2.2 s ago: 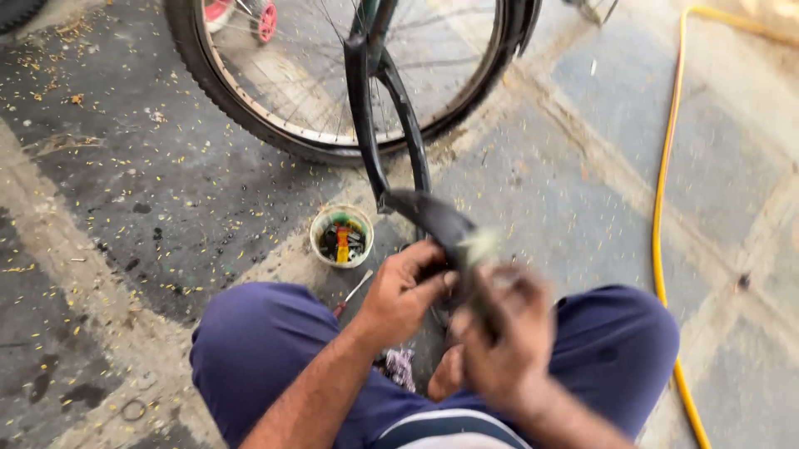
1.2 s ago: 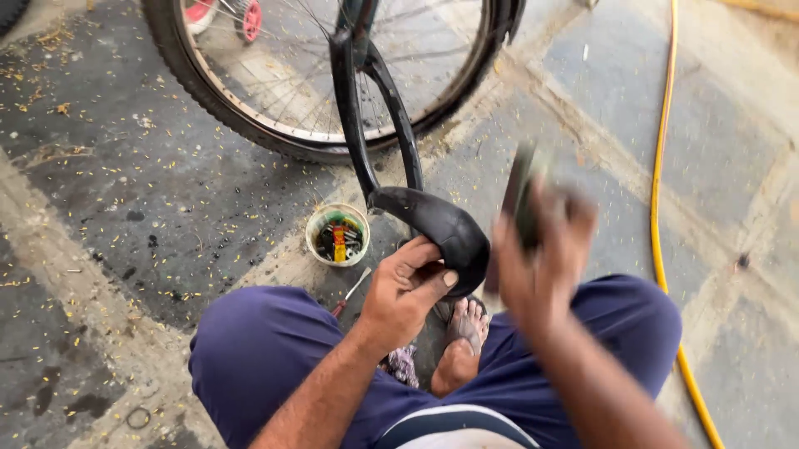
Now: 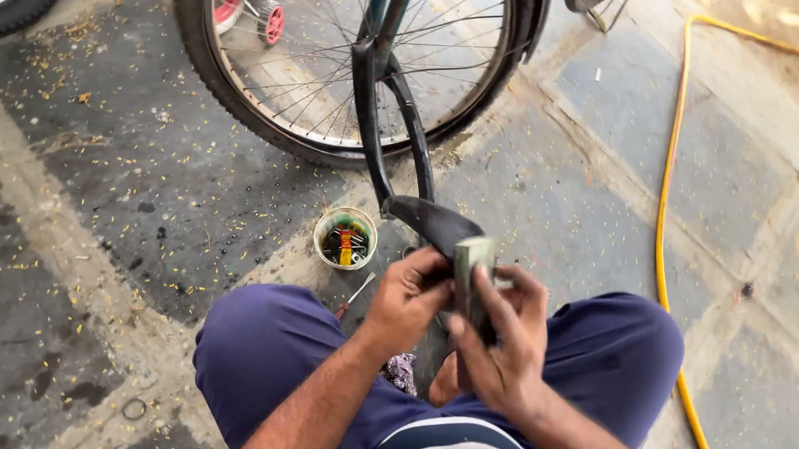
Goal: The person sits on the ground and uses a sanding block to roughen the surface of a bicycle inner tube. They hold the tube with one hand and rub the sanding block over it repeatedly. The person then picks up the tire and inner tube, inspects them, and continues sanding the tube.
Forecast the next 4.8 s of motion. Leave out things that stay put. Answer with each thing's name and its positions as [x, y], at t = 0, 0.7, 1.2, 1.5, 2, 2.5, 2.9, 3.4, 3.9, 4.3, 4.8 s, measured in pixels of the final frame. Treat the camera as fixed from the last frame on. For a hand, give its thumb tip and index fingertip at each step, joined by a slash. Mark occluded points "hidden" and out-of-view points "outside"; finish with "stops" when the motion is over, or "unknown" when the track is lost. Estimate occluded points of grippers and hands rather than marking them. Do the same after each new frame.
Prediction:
sanding block wrapped in brown sandpaper: [473, 299] [480, 295] [498, 233] [486, 278] [530, 201] [500, 279] [485, 294] [506, 227] [534, 220] [518, 243] [486, 254]
right hand: [486, 257]/[516, 224] [486, 272]/[503, 237] [487, 257]/[516, 218] [472, 280]/[496, 240] [503, 239]/[534, 206] [495, 263]/[508, 240] [491, 268]/[511, 236] [489, 247]/[520, 211] [505, 236]/[538, 203] [499, 245]/[527, 216] [475, 261]/[500, 227]

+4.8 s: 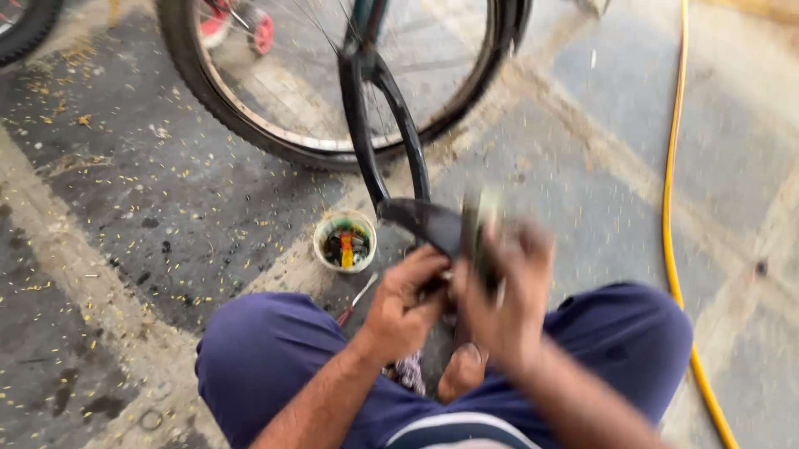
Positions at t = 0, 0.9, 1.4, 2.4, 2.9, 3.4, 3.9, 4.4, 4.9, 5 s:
sanding block wrapped in brown sandpaper: [478, 249] [513, 195] [466, 291] [505, 200] [461, 275] [493, 192] [500, 252] [480, 246] [488, 263] [478, 268]
left hand: [448, 292]/[462, 265] [446, 281]/[449, 260] [443, 280]/[447, 263] [441, 279]/[444, 253] [440, 277]/[445, 261] [445, 278]/[449, 268] [448, 275]/[450, 268] [451, 286]/[457, 274] [441, 290]/[448, 268] [441, 293]/[447, 270]
right hand: [468, 257]/[490, 222] [484, 233]/[507, 200] [480, 237]/[500, 214] [481, 218]/[504, 182] [459, 252]/[473, 219] [475, 221]/[504, 181] [484, 241]/[506, 210] [478, 245]/[491, 217] [499, 250]/[492, 219] [496, 256]/[487, 223]

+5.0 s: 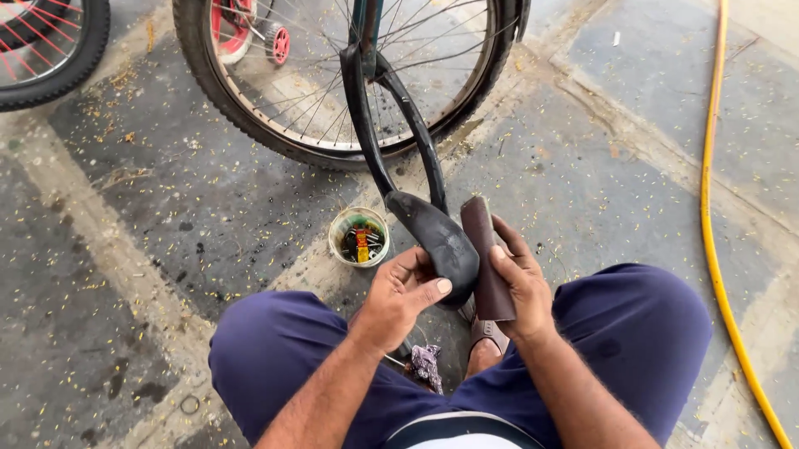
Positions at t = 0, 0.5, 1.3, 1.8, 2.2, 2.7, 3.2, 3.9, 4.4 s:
sanding block wrapped in brown sandpaper: [487, 259] [501, 272] [493, 279] [515, 193] [531, 187] [488, 280] [511, 211] [512, 214] [515, 262]
black bicycle inner tube: [427, 224] [442, 226] [440, 215] stops
left hand: [445, 284]/[452, 262] [462, 296]/[472, 263] [472, 294]/[488, 263] [468, 289]/[484, 261] [468, 286]/[481, 261] [469, 285]/[478, 256] [473, 288]/[481, 266] stops
right hand: [503, 247]/[496, 214] [504, 267]/[504, 214] [491, 263]/[501, 213] [498, 220]/[523, 175] [503, 218]/[525, 175] [489, 253]/[500, 204] [502, 235]/[524, 195] [505, 238]/[528, 198] [503, 250]/[515, 218]

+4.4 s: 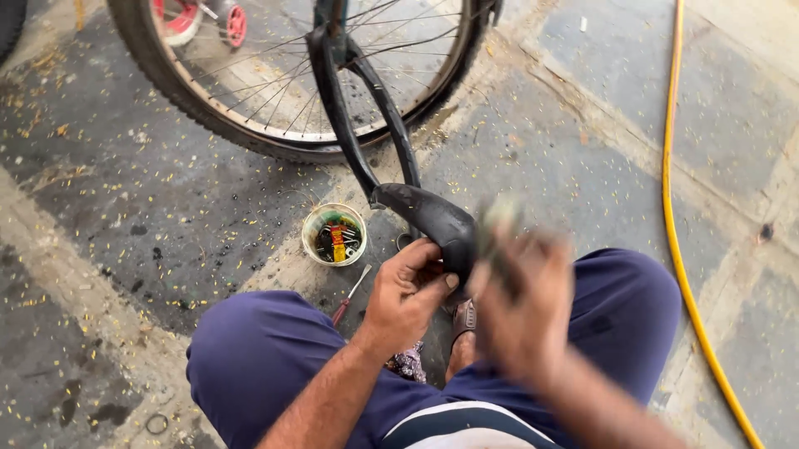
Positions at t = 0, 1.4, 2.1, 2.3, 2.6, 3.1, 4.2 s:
sanding block wrapped in brown sandpaper: [497, 256] [509, 250] [513, 264] [513, 215] [502, 239] [543, 243] [494, 298]
black bicycle inner tube: [422, 210] [427, 213] [428, 213] [427, 218] [426, 219] [436, 218] [430, 213]
left hand: [455, 282]/[461, 264] [454, 283]/[467, 266] [462, 282]/[472, 261] [463, 283]/[474, 270] [462, 287]/[475, 276] [470, 288]/[477, 279] [467, 291]/[482, 274]
right hand: [485, 244]/[495, 211] [490, 241]/[501, 205] [499, 252]/[516, 222] [500, 245]/[528, 205] [491, 254]/[519, 214] [516, 250]/[549, 213] [505, 263]/[520, 231]

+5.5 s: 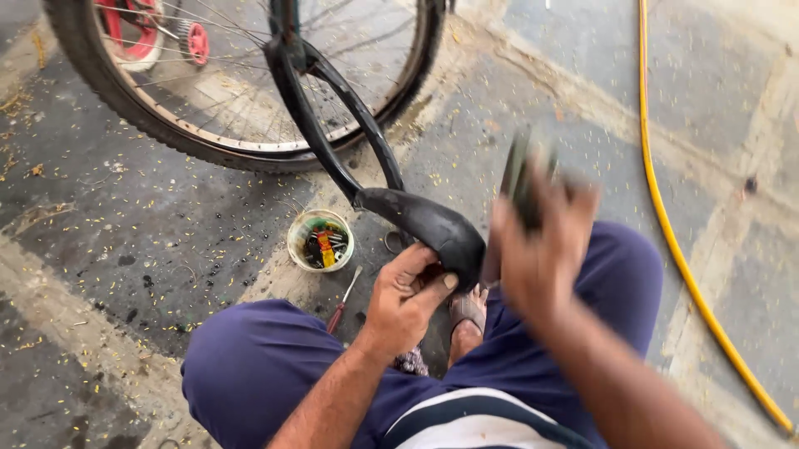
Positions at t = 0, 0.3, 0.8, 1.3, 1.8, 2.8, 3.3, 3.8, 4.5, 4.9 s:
sanding block wrapped in brown sandpaper: [518, 200] [510, 168] [473, 270] [485, 189] [500, 234] [514, 183] [462, 246] [481, 161] [448, 209] [467, 223]
black bicycle inner tube: [418, 217] [414, 216] [394, 206] [399, 208] [401, 206] [410, 215] [397, 211] [407, 218] [373, 196] [379, 198]
left hand: [451, 278]/[460, 258] [447, 276]/[454, 252] [441, 275]/[451, 250] [444, 279]/[458, 254] [446, 285]/[455, 249] [440, 291]/[453, 254] [433, 295]/[446, 257] [430, 294]/[439, 269] [396, 238]/[386, 187] [394, 244]/[393, 199]
right hand: [498, 211]/[530, 172] [488, 201]/[515, 158] [474, 249]/[488, 205] [476, 209]/[507, 161] [483, 223]/[503, 176] [487, 213]/[509, 170] [450, 255]/[463, 202] [464, 195]/[490, 150] [453, 221]/[462, 172] [458, 243]/[463, 201]

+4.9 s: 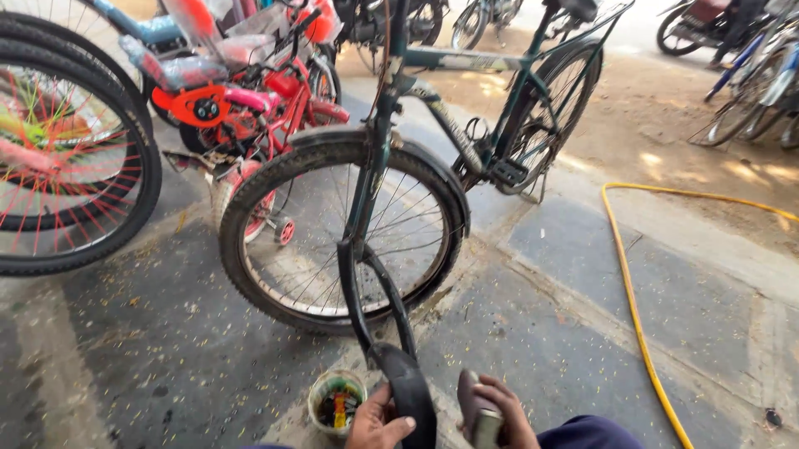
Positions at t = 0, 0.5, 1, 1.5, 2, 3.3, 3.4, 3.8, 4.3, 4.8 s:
sanding block wrapped in brown sandpaper: [477, 412] [459, 423] [474, 415] [474, 399] [457, 417] outside [450, 412] [458, 381] [477, 394] [456, 425]
black bicycle inner tube: [402, 374] [399, 371] [404, 374] [409, 380] [409, 380] [406, 379] [406, 380] [413, 381] stops
left hand: [409, 420]/[413, 377] [424, 438]/[430, 400] [431, 443]/[436, 413] [432, 448]/[438, 431] [434, 448]/[439, 425] outside/[439, 427] outside/[440, 433] outside/[441, 431] outside/[432, 429] outside/[438, 430]
right hand: [469, 431]/[474, 389] [470, 440]/[482, 400] [455, 410]/[461, 366] [460, 386]/[471, 352] [452, 402]/[467, 366] [448, 413]/[458, 376] [443, 409]/[455, 367] [452, 392]/[465, 357] [458, 387]/[473, 352] [451, 402]/[466, 360]

